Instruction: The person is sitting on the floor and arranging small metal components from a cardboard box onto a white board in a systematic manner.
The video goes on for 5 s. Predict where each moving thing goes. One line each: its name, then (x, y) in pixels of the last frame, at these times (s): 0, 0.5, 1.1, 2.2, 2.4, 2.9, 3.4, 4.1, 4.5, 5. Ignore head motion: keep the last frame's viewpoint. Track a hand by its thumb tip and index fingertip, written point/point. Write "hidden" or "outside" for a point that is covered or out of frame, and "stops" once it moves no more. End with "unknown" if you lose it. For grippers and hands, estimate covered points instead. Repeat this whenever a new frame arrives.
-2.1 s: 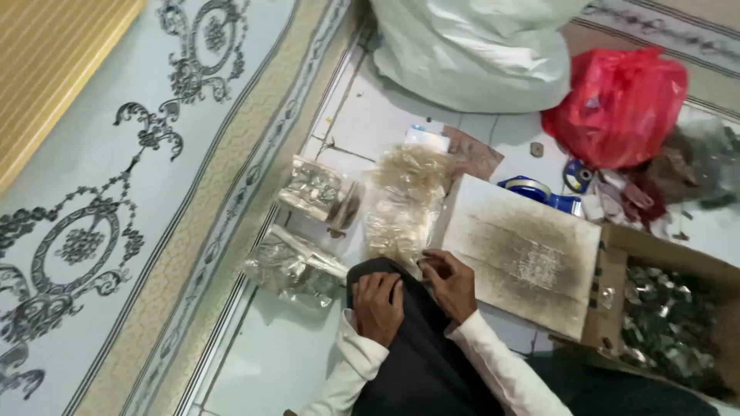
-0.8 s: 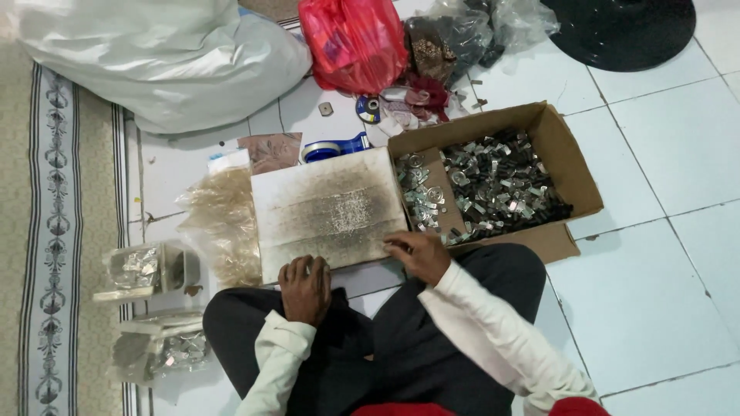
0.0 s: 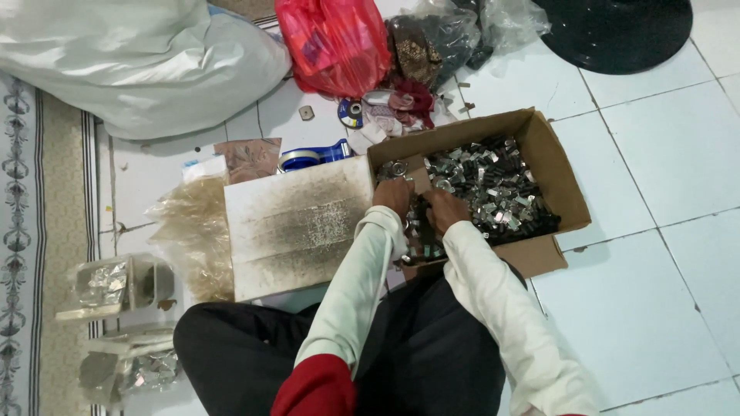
small silver metal clip: hidden hidden hidden (327, 215) (267, 228) (237, 235) (252, 242) stops
small silver metal clip: hidden hidden hidden (362, 214) (296, 235) (265, 235) stops
left hand: (400, 198)/(400, 198) (404, 188)/(405, 194) (406, 187)/(408, 186) (326, 206)/(331, 197) (269, 224)/(270, 215) (244, 228)/(243, 222) (394, 196)/(398, 195) (408, 197)/(408, 205) (409, 189)/(404, 193) (402, 189)/(404, 186)
right hand: (432, 208)/(430, 205) (425, 197)/(426, 196) (427, 196)/(428, 188) (366, 218)/(367, 204) (306, 236)/(303, 228) (275, 230)/(279, 226) (426, 192)/(420, 184) (426, 199)/(422, 193) (416, 191)/(417, 187) (413, 195)/(418, 186)

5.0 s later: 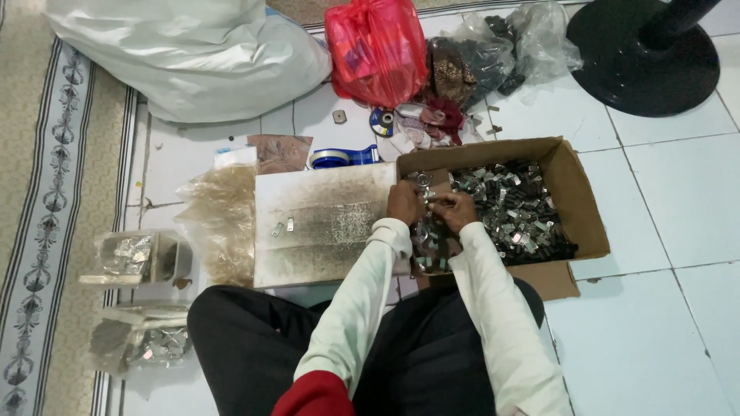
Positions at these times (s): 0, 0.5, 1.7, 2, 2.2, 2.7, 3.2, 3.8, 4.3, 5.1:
small silver metal clip: hidden (425, 199) (280, 230) (290, 231) (297, 232) stops
small silver metal clip: (430, 202) (435, 199) (305, 225) stops
small silver metal clip: hidden hidden hidden hidden hidden hidden hidden hidden (452, 189) (318, 226)
left hand: (421, 199)/(422, 196) (420, 197)/(423, 193) (280, 230)/(275, 224) (308, 217)/(305, 212) (387, 209)/(390, 204) (432, 214)/(431, 215) (430, 204)/(426, 204) (443, 189)/(445, 186) (438, 192)/(441, 187) (302, 225)/(304, 217)
right hand: (429, 207)/(434, 199) (436, 194)/(445, 189) (317, 225)/(318, 217) (421, 190)/(422, 182) (461, 194)/(462, 188) (449, 209)/(443, 201) (440, 201)/(439, 201) (449, 191)/(447, 189) (452, 191)/(456, 187) (332, 228)/(327, 221)

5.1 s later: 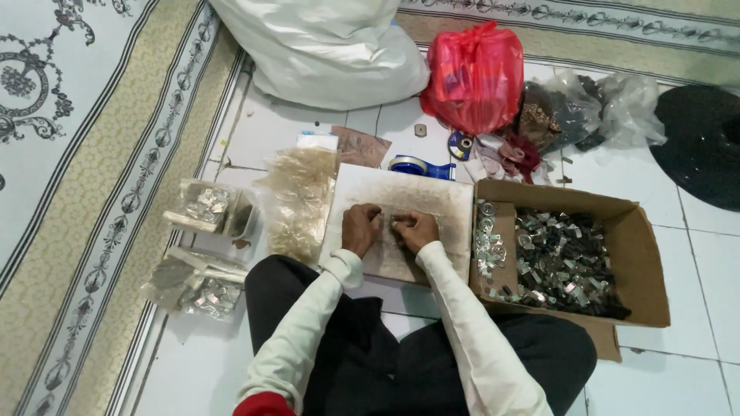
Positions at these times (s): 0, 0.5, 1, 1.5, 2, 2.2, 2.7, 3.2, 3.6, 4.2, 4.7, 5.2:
small silver metal clip: hidden hidden hidden hidden hidden hidden (531, 223) (423, 232) (417, 231) (408, 230) stops
left hand: (378, 217)/(380, 211) (446, 221)/(448, 215) (498, 229)/(497, 233) (491, 232)/(487, 238) (497, 228)/(499, 216) (511, 221)/(512, 216) (491, 227)/(491, 221) (399, 231)/(403, 233) (400, 224)/(409, 219) (498, 248)/(498, 251) (495, 245)/(493, 251) (504, 247)/(512, 238)
right hand: (399, 228)/(395, 220) (494, 224)/(495, 215) (517, 241)/(514, 230) (512, 244)/(509, 238) (523, 243)/(525, 238) (521, 243)/(520, 236) (536, 224)/(537, 219) (425, 238)/(424, 228) (468, 231)/(466, 222) (520, 263)/(520, 257) (520, 252)/(520, 254) (519, 256)/(518, 248)

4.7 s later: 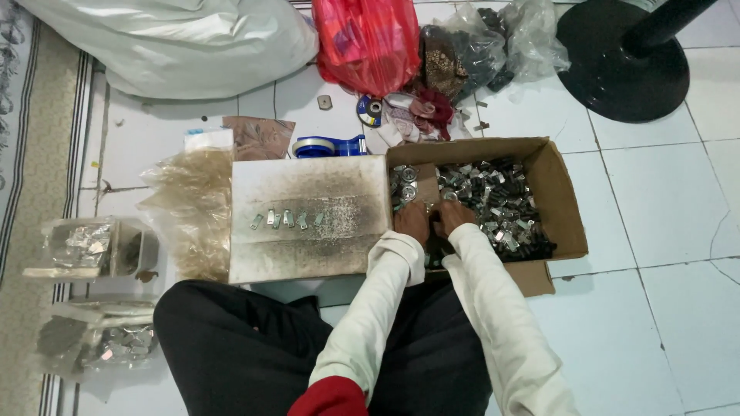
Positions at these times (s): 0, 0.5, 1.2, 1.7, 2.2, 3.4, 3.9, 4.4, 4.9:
left hand: (420, 210)/(418, 216) (425, 212)/(432, 201) (441, 210)/(443, 203) (441, 208)/(441, 197) (383, 209)/(386, 202) (353, 203)/(356, 195) (417, 196)/(414, 200) (420, 192)/(420, 201) (398, 189)/(403, 182)
right hand: (442, 213)/(443, 215) (442, 217)/(441, 209) (443, 215)/(450, 207) (453, 201)/(457, 195) (438, 195)/(445, 189) (407, 191)/(409, 185) (438, 206)/(438, 194) (427, 202)/(429, 201) (433, 199)/(437, 187)

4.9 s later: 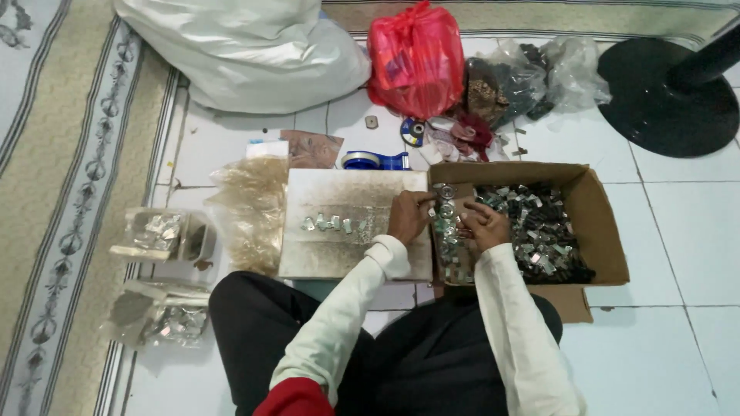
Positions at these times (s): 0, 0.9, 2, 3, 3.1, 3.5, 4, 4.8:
left hand: (430, 203)/(435, 197) (305, 223)/(312, 217) (452, 220)/(450, 228) (451, 212)/(448, 219) (451, 213)/(449, 220) (453, 212)/(451, 218) (465, 202)/(471, 198) (347, 218)/(348, 210)
right hand: (462, 216)/(467, 205) (327, 228)/(323, 221) (467, 239)/(468, 238) (467, 243)/(470, 235) (469, 243)/(472, 232) (470, 238)/(471, 227) (473, 223)/(475, 217) (374, 220)/(375, 209)

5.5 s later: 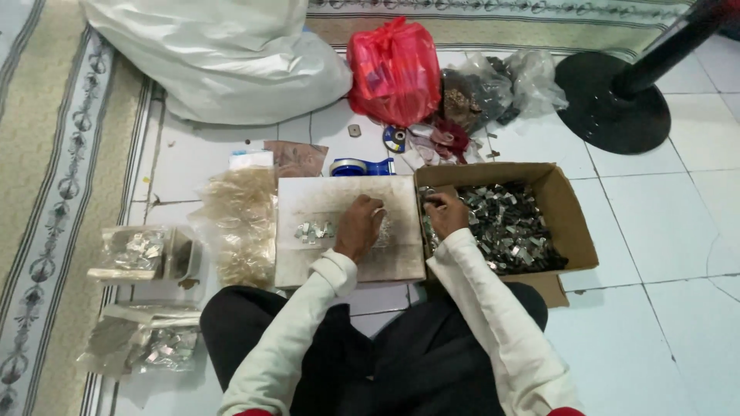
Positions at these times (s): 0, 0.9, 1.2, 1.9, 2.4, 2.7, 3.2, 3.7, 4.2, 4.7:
left hand: (382, 212)/(381, 205) (426, 217)/(425, 224) (428, 216)/(426, 219) (444, 198)/(444, 187) (445, 199)/(447, 196) (435, 206)/(434, 207) (327, 221)/(327, 211) (346, 216)/(340, 209) (444, 208)/(443, 209) (431, 210)/(430, 218)
right hand: (426, 207)/(428, 199) (443, 228)/(440, 224) (443, 228)/(442, 217) (449, 221)/(446, 213) (465, 205)/(466, 204) (454, 208)/(456, 205) (360, 228)/(364, 221) (394, 211)/(400, 206) (456, 229)/(454, 216) (450, 225)/(450, 222)

